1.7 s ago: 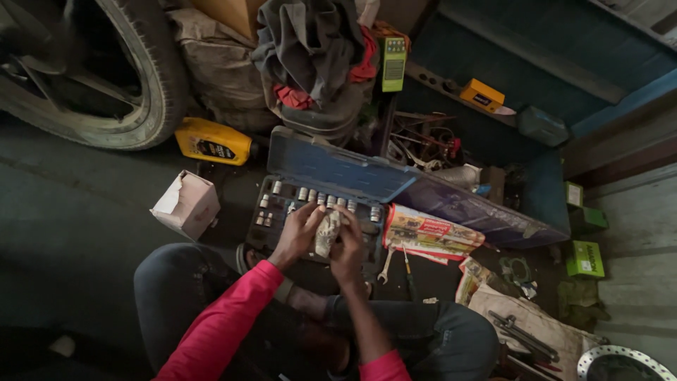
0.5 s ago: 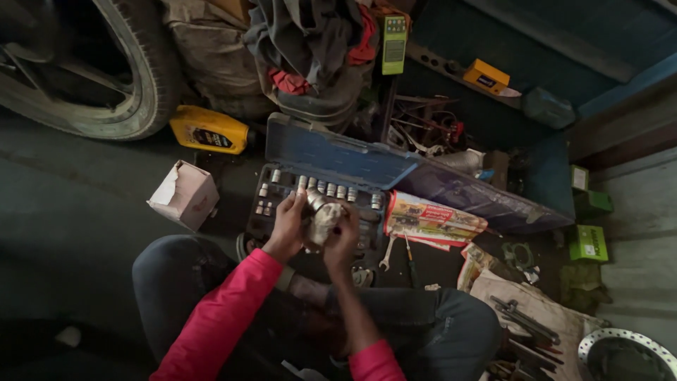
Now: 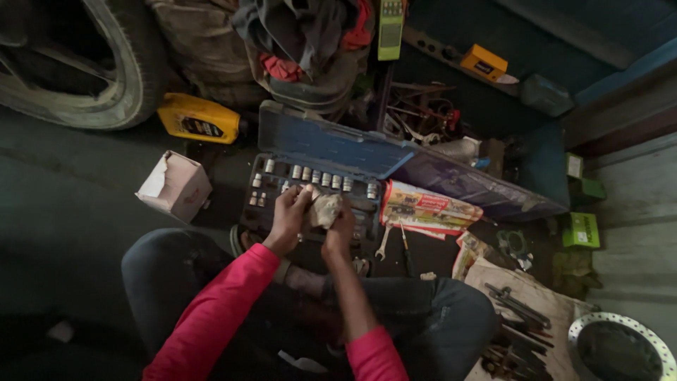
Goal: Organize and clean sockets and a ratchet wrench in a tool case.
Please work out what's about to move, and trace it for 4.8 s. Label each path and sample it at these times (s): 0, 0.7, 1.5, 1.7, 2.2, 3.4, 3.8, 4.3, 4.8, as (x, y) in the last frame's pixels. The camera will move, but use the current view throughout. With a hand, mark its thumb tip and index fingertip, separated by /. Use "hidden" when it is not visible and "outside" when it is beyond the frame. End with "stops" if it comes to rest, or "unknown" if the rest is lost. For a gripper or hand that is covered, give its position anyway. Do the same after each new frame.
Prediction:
dirty white cleaning rag: (326, 211) (431, 219) (422, 230) (418, 229) (412, 230) (348, 217) (330, 214) (317, 220) (310, 222)
short chrome socket: (311, 194) (350, 187) hidden hidden hidden (364, 192) stops
large chrome socket: (372, 190) (372, 190) (372, 190) (372, 190) (377, 191) (322, 197) (311, 204) (304, 210) (298, 212)
left hand: (309, 188)/(311, 199) (352, 197)/(346, 175) (359, 195)/(362, 180) (363, 198)/(365, 185) (373, 200)/(374, 181) (313, 199)/(317, 189) (298, 188)/(317, 190) (293, 185)/(306, 199) (289, 186)/(301, 202)
right hand: (335, 204)/(331, 201) (466, 217)/(459, 208) (448, 230)/(449, 225) (442, 225)/(444, 219) (436, 227)/(436, 220) (363, 218)/(364, 208) (334, 217)/(333, 207) (316, 226)/(322, 210) (302, 232)/(314, 213)

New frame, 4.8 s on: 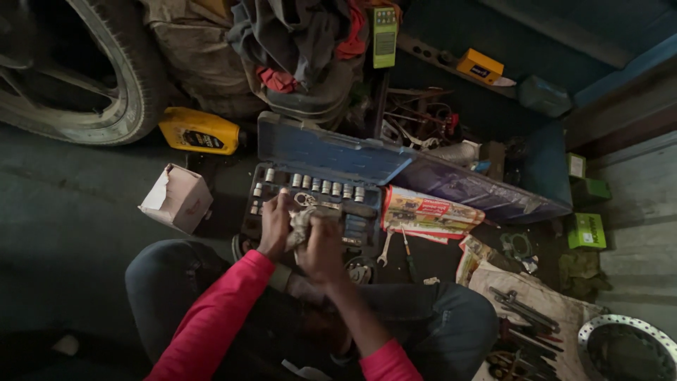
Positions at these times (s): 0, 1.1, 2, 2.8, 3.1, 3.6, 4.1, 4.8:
dirty white cleaning rag: (305, 224) (293, 218) (301, 230) hidden hidden hidden hidden (334, 237)
large chrome socket: (293, 215) hidden hidden (381, 187) (375, 189) (369, 192) stops
long chrome socket: (352, 241) (352, 241) (352, 241) (352, 241) (352, 241) (352, 241) (344, 240) (337, 204)
left hand: (283, 189)/(296, 205) (280, 186)/(293, 199) (293, 201)/(298, 205) (275, 180)/(277, 178) (281, 179)/(282, 177) (288, 181)/(290, 180) (297, 190)/(297, 193) (329, 219)/(327, 200)
right hand: (297, 234)/(309, 215) (298, 222)/(299, 203) (300, 236)/(313, 209) (384, 199)/(387, 185) (378, 202)/(381, 192) (353, 232)/(355, 225) (351, 244)/(345, 230) (332, 215)/(336, 200)

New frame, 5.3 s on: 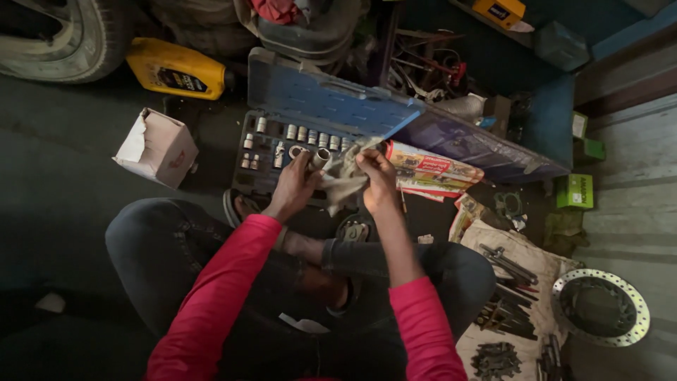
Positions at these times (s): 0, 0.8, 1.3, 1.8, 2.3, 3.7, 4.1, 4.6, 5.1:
dirty white cleaning rag: (348, 175) (319, 166) (328, 166) (322, 162) (324, 173) (323, 165) (328, 175) (346, 169) (329, 174)
long chrome socket: (320, 159) hidden hidden hidden (322, 175) (306, 161) (314, 157) (305, 152) (307, 161)
left hand: (322, 173)/(313, 157) (322, 184)/(321, 158) (325, 186)/(324, 171) (314, 169)/(311, 160) (327, 179)/(321, 165) (306, 170)/(306, 147) (307, 168)/(307, 147) (306, 162)/(299, 141) (310, 168)/(308, 145)
right hand: (359, 158)/(363, 155) (321, 165)/(325, 149) (351, 158)/(344, 154) (323, 164)/(321, 156) (333, 169)/(323, 177) (314, 172)/(323, 155) (328, 167)/(324, 157) (383, 155)/(368, 146) (352, 161)/(337, 156)

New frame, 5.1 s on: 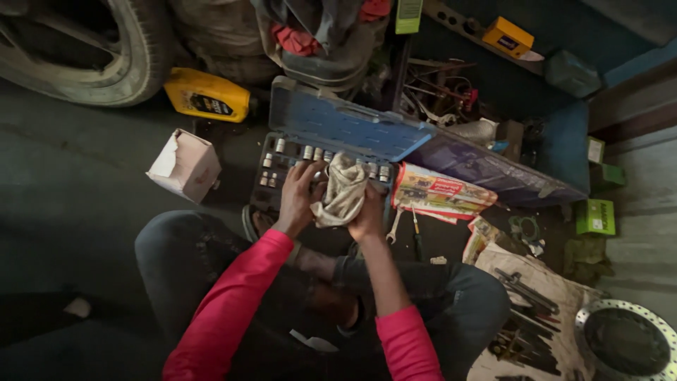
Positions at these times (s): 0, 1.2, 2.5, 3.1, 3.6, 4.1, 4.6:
dirty white cleaning rag: (342, 190) (337, 187) (327, 208) (319, 205) (327, 204) (306, 226) (334, 220)
long chrome socket: (320, 177) hidden hidden hidden hidden hidden (328, 188)
left hand: (324, 184)/(322, 163) (316, 189)/(317, 175) (319, 195)/(317, 183) (314, 175)/(312, 167) (307, 204)/(309, 195) (310, 188)/(314, 177) (318, 188)/(327, 156)
right hand: (364, 178)/(349, 174) (356, 196)/(355, 191) (334, 211)/(338, 204) (335, 194)/(329, 195) (343, 223)/(341, 214) (330, 205)/(321, 204) (357, 200)/(338, 189)

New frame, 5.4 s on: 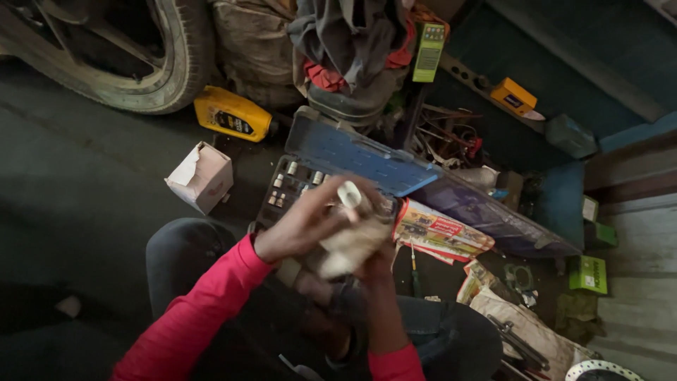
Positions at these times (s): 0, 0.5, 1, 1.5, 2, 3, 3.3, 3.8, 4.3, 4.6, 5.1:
dirty white cleaning rag: (352, 247) (330, 204) (357, 222) (420, 210) (504, 267) (484, 264) (482, 267) (482, 263) (479, 260) (474, 253) (451, 250)
long chrome socket: (350, 196) (326, 182) (302, 164) (322, 166) (357, 230) (373, 256) stops
ratchet wrench with black grip: hidden hidden hidden (360, 216) (360, 216) (360, 216) (360, 216) (360, 216) (360, 216) (367, 219) (378, 218)
left hand: (352, 217)/(365, 192) (316, 164)/(320, 171) (281, 137)/(288, 145) (315, 159)/(307, 159) (351, 235)/(347, 228) (353, 260)/(361, 251) (356, 261)/(364, 255) (329, 219)/(328, 201) (328, 210)/(327, 201) (341, 208)/(342, 200) (361, 207)/(353, 200)
right hand: (374, 230)/(364, 209) (330, 207)/(321, 199) (394, 214)/(386, 202) (494, 239)/(482, 224) (539, 270)/(523, 250) (520, 273)/(502, 247) (518, 275)/(499, 249) (516, 273)/(500, 247) (509, 269)/(501, 245) (508, 269)/(493, 244) (482, 260)/(472, 244)

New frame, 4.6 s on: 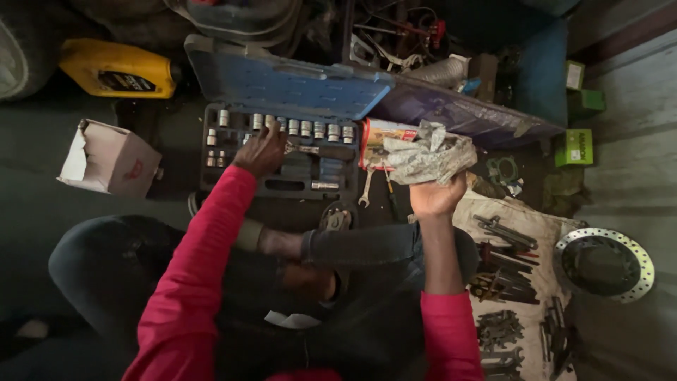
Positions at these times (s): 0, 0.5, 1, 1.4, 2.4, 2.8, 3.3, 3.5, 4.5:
dirty white cleaning rag: (428, 156) (407, 157) (343, 155) (316, 158) (346, 146) (382, 106) (373, 111) (377, 111) (341, 127)
ratchet wrench with black grip: (303, 149) (308, 147) (305, 156) (280, 143) (295, 158) (303, 171) (320, 184) (323, 183) (285, 176)
left hand: (280, 142)/(280, 132) (297, 136)/(288, 130) (290, 114)/(272, 135) (256, 174)/(256, 177) (307, 192)/(295, 177) (308, 201)/(297, 174) (322, 209)/(311, 193) (323, 211)/(310, 198) (298, 193)/(292, 188)
right hand: (466, 163)/(447, 140) (440, 159)/(428, 145) (339, 176)/(347, 168) (315, 165)/(320, 163) (358, 145)/(353, 142) (368, 118)/(384, 103) (378, 108)/(383, 104) (384, 103)/(383, 102) (339, 136)/(341, 130)

